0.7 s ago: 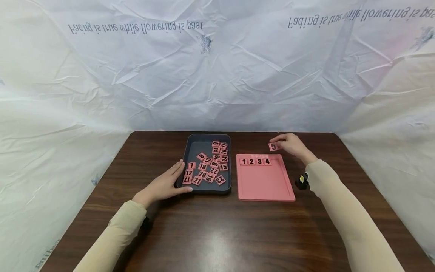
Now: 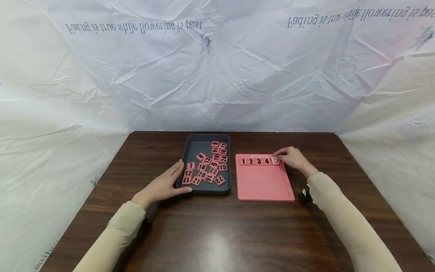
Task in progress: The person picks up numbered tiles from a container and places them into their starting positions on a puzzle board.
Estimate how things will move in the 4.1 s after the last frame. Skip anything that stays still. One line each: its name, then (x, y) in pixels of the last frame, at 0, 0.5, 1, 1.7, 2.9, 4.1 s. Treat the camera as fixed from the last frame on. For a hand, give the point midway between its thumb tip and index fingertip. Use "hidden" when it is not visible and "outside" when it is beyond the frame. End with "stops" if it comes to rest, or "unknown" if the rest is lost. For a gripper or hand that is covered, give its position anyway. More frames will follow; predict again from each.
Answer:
pink number 6 tile: (215, 144) (215, 144) (215, 144) (215, 144) hidden (204, 147)
right hand: (278, 157) (277, 157) (272, 151) (236, 130) (213, 148) (204, 146)

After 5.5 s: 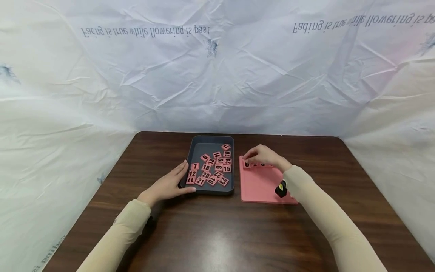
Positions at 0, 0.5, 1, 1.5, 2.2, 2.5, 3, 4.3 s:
pink number 7 tile: (195, 166) (195, 166) (195, 166) (195, 166) (195, 166) (195, 166) (195, 167) (204, 154)
right hand: (247, 161) (248, 165) (248, 167) (246, 161) (207, 148) (197, 154) (193, 163) (205, 150)

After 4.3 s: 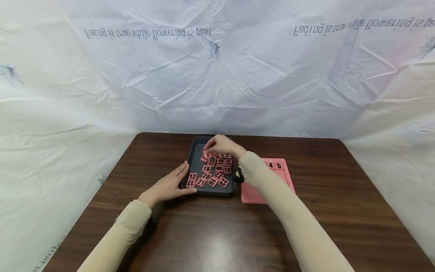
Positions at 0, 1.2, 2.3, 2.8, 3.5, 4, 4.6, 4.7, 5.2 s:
pink number 7 tile: (205, 155) (258, 170) stops
pink number 8 tile: (206, 158) (206, 158) (206, 158) (206, 158) (204, 159) (204, 159) (202, 160) (201, 159) (210, 148)
right hand: (205, 151) (258, 166) (252, 161) (221, 145) (202, 155) (201, 159) (199, 157) (200, 155) (213, 145)

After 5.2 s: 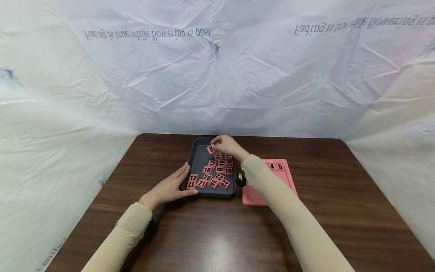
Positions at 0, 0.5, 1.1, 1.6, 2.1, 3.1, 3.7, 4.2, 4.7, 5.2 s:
pink number 8 tile: (211, 149) (239, 147) (262, 163) (265, 170) (265, 171) hidden hidden hidden (266, 172) (266, 172)
right hand: (213, 146) (242, 144) (267, 159) (270, 168) (270, 168) (230, 146) (217, 159) (220, 169) (215, 168) (214, 169)

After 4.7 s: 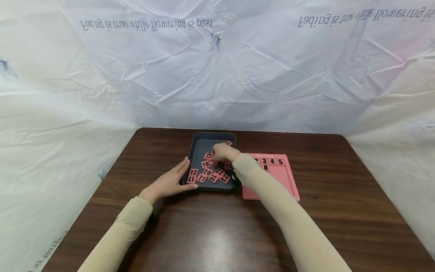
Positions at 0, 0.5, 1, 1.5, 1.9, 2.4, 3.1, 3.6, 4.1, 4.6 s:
pink number 9 tile: (215, 163) (212, 163) (213, 155) (239, 145) (267, 149) (276, 162) (275, 167) stops
right hand: (215, 163) (214, 164) (215, 157) (241, 146) (270, 150) (279, 164) (277, 168) (268, 151) (237, 132) (225, 144)

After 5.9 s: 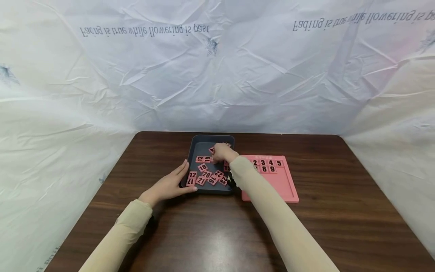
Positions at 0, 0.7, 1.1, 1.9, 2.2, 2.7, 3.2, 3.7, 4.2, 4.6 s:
pink number 10 tile: (215, 159) (216, 150) (234, 149) (273, 161) (281, 167) stops
right hand: (215, 161) (216, 150) (234, 150) (274, 162) (282, 168) (281, 169) (277, 162) (239, 141) (216, 137) (221, 146)

